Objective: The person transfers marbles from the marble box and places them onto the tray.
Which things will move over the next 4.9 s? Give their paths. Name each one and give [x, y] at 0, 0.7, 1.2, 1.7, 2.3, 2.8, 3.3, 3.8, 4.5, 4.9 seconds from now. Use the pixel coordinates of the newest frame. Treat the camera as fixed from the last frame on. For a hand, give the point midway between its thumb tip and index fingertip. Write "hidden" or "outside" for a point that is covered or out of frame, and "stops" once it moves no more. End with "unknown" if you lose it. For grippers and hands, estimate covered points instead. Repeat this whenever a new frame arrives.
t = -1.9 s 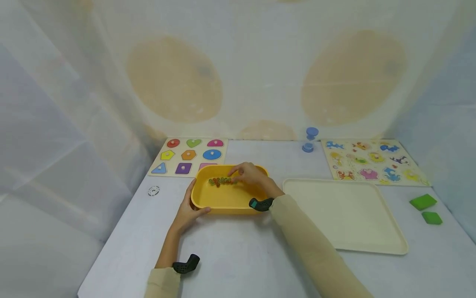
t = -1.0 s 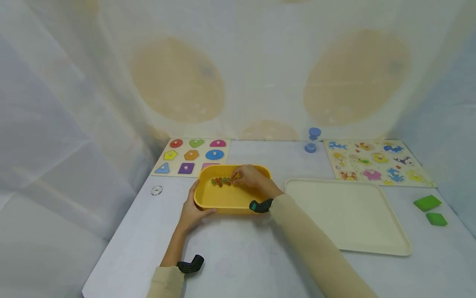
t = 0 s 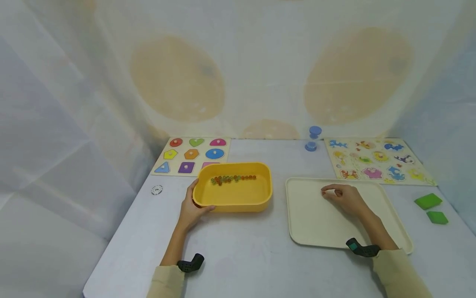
red marble: [324, 193] [295, 226] stops
green marble: hidden hidden hidden hidden [283, 172] [317, 187] [290, 226] stops
red marble: hidden hidden hidden hidden hidden hidden hidden hidden [236, 175] [297, 173]
right hand: [323, 191] [245, 168] [229, 176] [230, 180] [292, 175] [322, 190] [252, 168] [235, 177] [238, 174] [298, 175]

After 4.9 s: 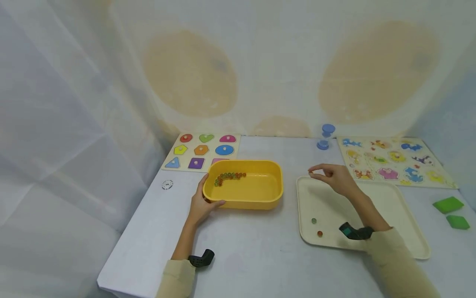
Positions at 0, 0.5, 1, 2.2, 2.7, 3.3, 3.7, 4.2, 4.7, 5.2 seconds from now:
red marble: [310, 172] [339, 192] [314, 238] stops
red marble: hidden hidden hidden [262, 165] [336, 190] [321, 240] stops
red marble: hidden hidden hidden hidden hidden hidden hidden hidden [242, 176] [319, 187]
right hand: [310, 174] [339, 189] [263, 164] [264, 166] [336, 191] [303, 172] [243, 171] [239, 178] [243, 178] [319, 187]

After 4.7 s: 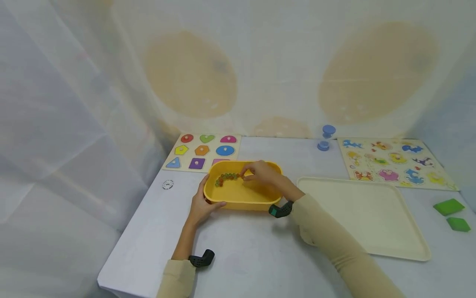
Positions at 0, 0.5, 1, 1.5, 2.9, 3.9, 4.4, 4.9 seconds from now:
red marble: [242, 176] [319, 188] [322, 212] [326, 239] [326, 239] [326, 239] [326, 239] hidden
reddish-brown marble: hidden hidden hidden hidden [270, 167] [352, 202] [348, 207] [343, 213]
right hand: [244, 178] [319, 188] [337, 196] [259, 167] [271, 168] [351, 204] [311, 176] [241, 167]

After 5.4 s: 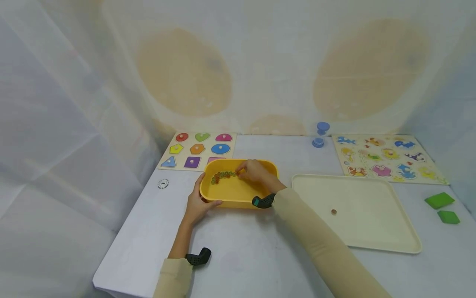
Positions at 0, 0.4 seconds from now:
right hand: [238, 175] [246, 166]

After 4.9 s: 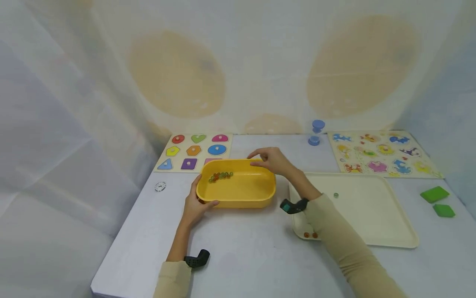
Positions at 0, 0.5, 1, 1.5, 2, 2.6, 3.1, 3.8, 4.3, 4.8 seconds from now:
green marble: hidden hidden [230, 173] [294, 168] [331, 193] [317, 202] stops
red marble: hidden hidden hidden hidden hidden hidden hidden [230, 168] [300, 173] [307, 184]
right hand: [252, 162] [231, 173] [234, 173] [298, 170] [333, 193] [264, 164] [229, 172] [236, 170] [304, 175] [319, 185]

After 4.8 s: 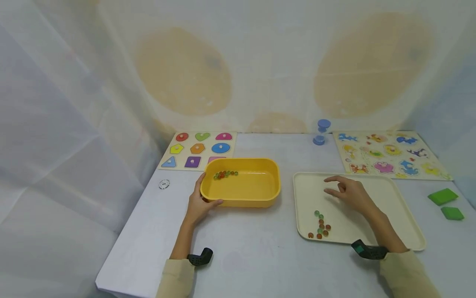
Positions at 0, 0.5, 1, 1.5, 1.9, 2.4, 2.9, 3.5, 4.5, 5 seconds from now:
red marble: [316, 186] [327, 203] stops
green marble: hidden hidden hidden [236, 171] [280, 166] [336, 191] [332, 198] [323, 213] stops
reddish-brown marble: hidden hidden hidden hidden hidden [235, 173] [235, 173] [235, 173] [273, 165] [338, 193]
right hand: [324, 186] [249, 165] [237, 171] [239, 172] [285, 168] [335, 192] [291, 168] [235, 167] [273, 167] [337, 193]

